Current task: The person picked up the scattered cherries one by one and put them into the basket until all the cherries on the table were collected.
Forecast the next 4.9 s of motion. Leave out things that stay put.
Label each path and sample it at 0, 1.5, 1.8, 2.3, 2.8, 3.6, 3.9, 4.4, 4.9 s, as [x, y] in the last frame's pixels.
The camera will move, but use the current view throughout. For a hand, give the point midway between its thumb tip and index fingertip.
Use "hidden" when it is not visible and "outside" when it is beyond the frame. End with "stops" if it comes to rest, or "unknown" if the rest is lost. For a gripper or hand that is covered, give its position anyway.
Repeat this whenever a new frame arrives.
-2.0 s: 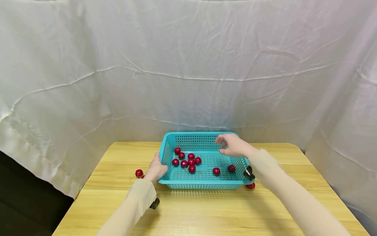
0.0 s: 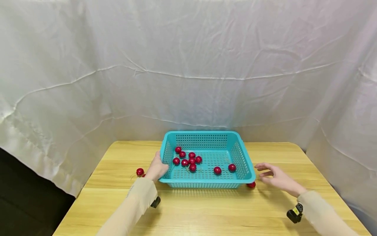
red cherry: [252, 185] [255, 187] [262, 188] [268, 187] [269, 178] [253, 147] [240, 141] [219, 139] [208, 141]
right hand: [257, 173] [251, 188] [258, 191] [264, 191] [264, 183] [246, 149] [233, 144] [213, 142] [203, 144]

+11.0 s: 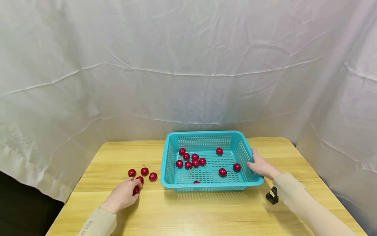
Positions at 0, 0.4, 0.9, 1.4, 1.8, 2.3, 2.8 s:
red cherry: [136, 189] [135, 189] [131, 186] [132, 176] [142, 160] [165, 148] [186, 147]
left hand: [140, 192] [138, 192] [136, 189] [137, 180] [147, 164] [169, 151] [188, 151]

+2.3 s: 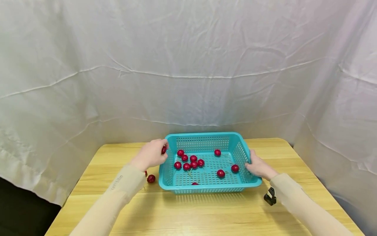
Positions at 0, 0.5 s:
red cherry: [163, 150] [185, 148]
left hand: [168, 153] [187, 153]

